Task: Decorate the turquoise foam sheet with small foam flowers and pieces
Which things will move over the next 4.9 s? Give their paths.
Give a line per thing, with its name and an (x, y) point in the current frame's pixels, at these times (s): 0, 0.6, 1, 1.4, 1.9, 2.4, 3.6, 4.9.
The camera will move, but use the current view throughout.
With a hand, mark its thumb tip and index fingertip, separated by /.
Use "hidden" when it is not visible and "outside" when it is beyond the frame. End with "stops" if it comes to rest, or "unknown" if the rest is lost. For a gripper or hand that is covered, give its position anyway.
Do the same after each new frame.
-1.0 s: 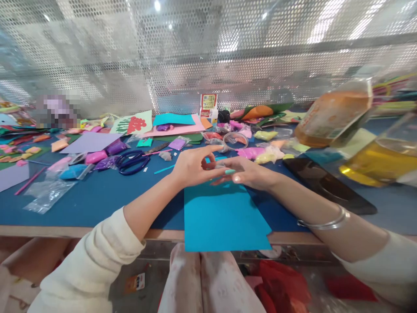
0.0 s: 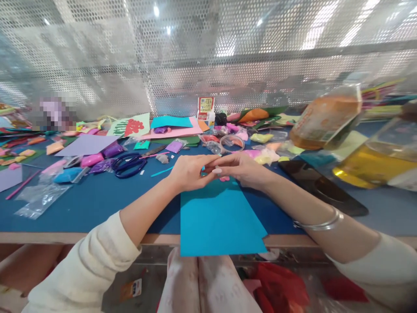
left hand: (217, 173)/(220, 160) (217, 177)/(222, 158) (216, 165)/(220, 160) (217, 163)/(217, 158) (213, 155)/(213, 155) (215, 159)/(220, 150) (217, 169)/(217, 152) unknown
right hand: (215, 173)/(207, 168) (211, 178)/(207, 177) (212, 162)/(208, 172) (212, 161)/(208, 166) (219, 156)/(214, 164) (216, 153)/(211, 163) (210, 174)/(202, 176) (219, 150)/(212, 163)

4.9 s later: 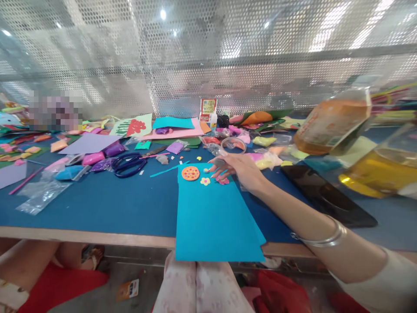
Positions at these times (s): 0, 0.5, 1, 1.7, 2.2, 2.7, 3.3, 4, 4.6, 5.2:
right hand: (218, 153)/(212, 166) (220, 152)/(215, 166) (209, 155)/(209, 156) (212, 161)/(210, 160) (216, 158)/(211, 150) (212, 161)/(206, 156) (210, 173)/(209, 175) (211, 171)/(203, 173) (215, 172)/(204, 165) (210, 169)/(203, 173)

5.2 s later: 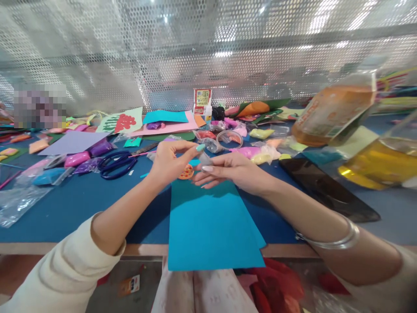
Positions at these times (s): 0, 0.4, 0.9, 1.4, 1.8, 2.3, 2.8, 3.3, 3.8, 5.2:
left hand: (205, 149)/(205, 149) (216, 165)/(216, 163) (208, 163)/(210, 144) (209, 163)/(215, 147) (213, 171)/(212, 134) (218, 177)/(216, 138) (238, 198)/(237, 155) (249, 215)/(252, 165) (244, 213)/(255, 178) (232, 159)/(240, 148)
right hand: (203, 168)/(196, 172) (200, 177)/(191, 178) (209, 166)/(192, 166) (207, 155)/(194, 167) (204, 160)/(199, 158) (207, 150)/(204, 153) (247, 126)/(208, 135) (283, 112)/(224, 120) (281, 112)/(224, 119) (247, 125)/(222, 132)

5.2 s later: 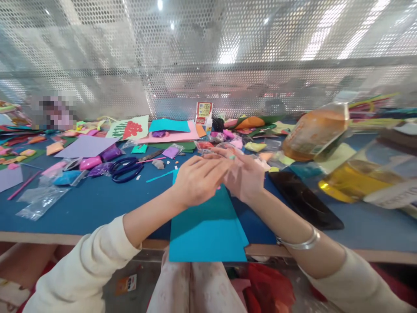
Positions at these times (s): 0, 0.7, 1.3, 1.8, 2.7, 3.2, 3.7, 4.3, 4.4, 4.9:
left hand: (225, 173)/(232, 165) (216, 169)/(215, 163) (212, 175)/(216, 158) unknown
right hand: (238, 148)/(218, 151) (211, 169)/(207, 174) (215, 162)/(213, 168) (221, 154)/(223, 161) (206, 165)/(206, 177) (205, 169)/(203, 178) (206, 179)/(206, 185) (211, 177)/(208, 183) (208, 179)/(204, 184) (209, 190)/(209, 196)

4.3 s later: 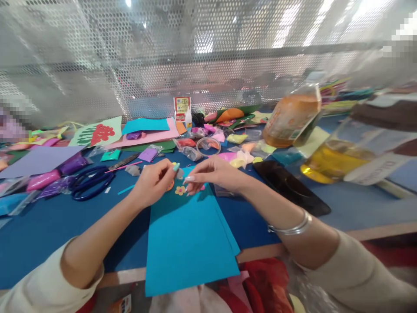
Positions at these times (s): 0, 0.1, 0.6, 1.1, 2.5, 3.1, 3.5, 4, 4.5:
left hand: (180, 169)/(173, 181) (179, 169)/(174, 179) (189, 182)/(180, 195) (178, 165)/(175, 175) (173, 163)/(177, 158) (190, 184)/(195, 158) (189, 183)/(194, 166) (186, 179)/(185, 178) (183, 175)/(186, 164)
right hand: (187, 181)/(186, 188) (183, 184)/(182, 189) (185, 198)/(188, 202) (186, 172)/(192, 184) (190, 161)/(184, 166) (187, 165)/(179, 169) (183, 178)/(184, 185) (183, 173)/(190, 188) (186, 166)/(184, 175)

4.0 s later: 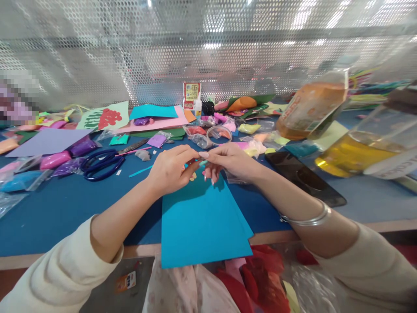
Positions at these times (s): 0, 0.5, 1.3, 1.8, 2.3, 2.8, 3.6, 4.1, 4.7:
left hand: (201, 163)/(199, 163) (198, 159)/(201, 149) (194, 152)/(194, 149) (203, 164)/(208, 150) (189, 148)/(191, 144) (202, 159)/(203, 158) (196, 155)/(196, 157) (194, 148)/(194, 148) (188, 142)/(187, 144)
right hand: (200, 155)/(204, 173) (203, 149)/(199, 159) (206, 146)/(204, 156) (199, 157)/(195, 164) (203, 143)/(203, 158) (203, 147)/(194, 165) (194, 163)/(199, 171) (200, 162)/(200, 167) (197, 165)/(195, 171)

